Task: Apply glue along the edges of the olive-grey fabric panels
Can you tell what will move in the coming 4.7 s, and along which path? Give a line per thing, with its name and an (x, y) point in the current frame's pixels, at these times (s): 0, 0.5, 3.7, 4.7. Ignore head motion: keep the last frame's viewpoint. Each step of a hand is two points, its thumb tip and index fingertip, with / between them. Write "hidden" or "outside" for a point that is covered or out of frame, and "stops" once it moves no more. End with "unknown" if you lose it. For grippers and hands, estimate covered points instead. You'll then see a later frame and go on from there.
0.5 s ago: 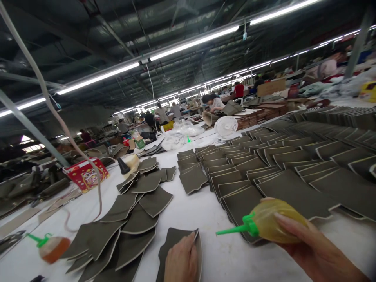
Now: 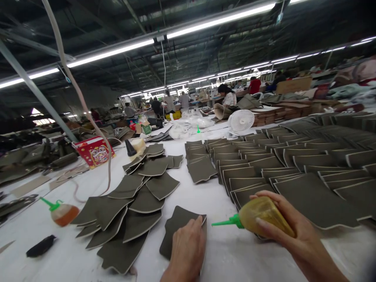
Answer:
yellow glue bottle with green nozzle: (263, 217) (251, 210) hidden hidden
left hand: (198, 229)/(203, 218) (202, 231)/(204, 220) outside outside
right hand: (255, 216)/(256, 196) (245, 206)/(246, 194) unknown

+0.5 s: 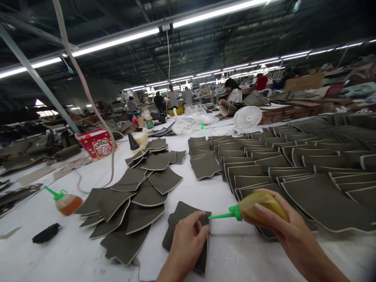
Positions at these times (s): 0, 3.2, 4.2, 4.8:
left hand: (206, 227)/(208, 216) outside outside outside

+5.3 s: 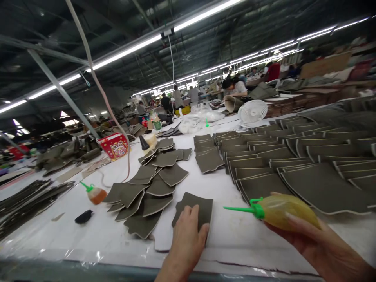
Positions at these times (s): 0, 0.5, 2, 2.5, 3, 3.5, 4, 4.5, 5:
yellow glue bottle with green nozzle: (285, 213) (273, 206) (241, 198) (242, 199) (244, 205) (245, 209) (245, 226) (248, 218) (247, 224)
left hand: (203, 226)/(199, 209) (208, 221)/(205, 212) (205, 211)/(208, 201) stops
right hand: (285, 210)/(274, 196) (265, 203)/(269, 190) (233, 201)/(235, 185) (236, 203)/(238, 188) (237, 207)/(239, 190) (238, 212)/(241, 195) (240, 226)/(240, 205) (242, 226)/(243, 205) (242, 229)/(241, 206)

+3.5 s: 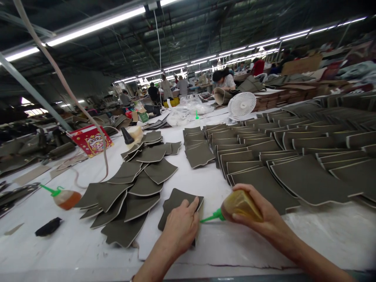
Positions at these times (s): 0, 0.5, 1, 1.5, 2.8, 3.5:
yellow glue bottle with green nozzle: (240, 208) (240, 226) (242, 217) (241, 224) (243, 208) (241, 205)
right hand: (233, 212)/(235, 192) (234, 227)/(233, 203) (236, 227)/(237, 203) (236, 230)/(235, 204) (234, 209)/(237, 193) (234, 207)/(239, 190)

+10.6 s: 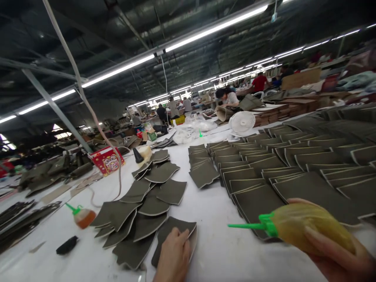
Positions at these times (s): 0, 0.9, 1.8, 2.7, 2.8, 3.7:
yellow glue bottle with green nozzle: (305, 228) (218, 220) (224, 222) (228, 224) (227, 236) (226, 246)
left hand: (184, 238)/(190, 238) (187, 233)/(196, 233) (189, 234)/(197, 231) (188, 234)/(195, 222) (188, 234)/(194, 221) (188, 234)/(192, 220)
right hand: (295, 226)/(285, 202) (215, 226)/(212, 205) (217, 222)/(218, 203) (221, 230)/(225, 211) (221, 234)/(223, 214) (220, 246)/(223, 223)

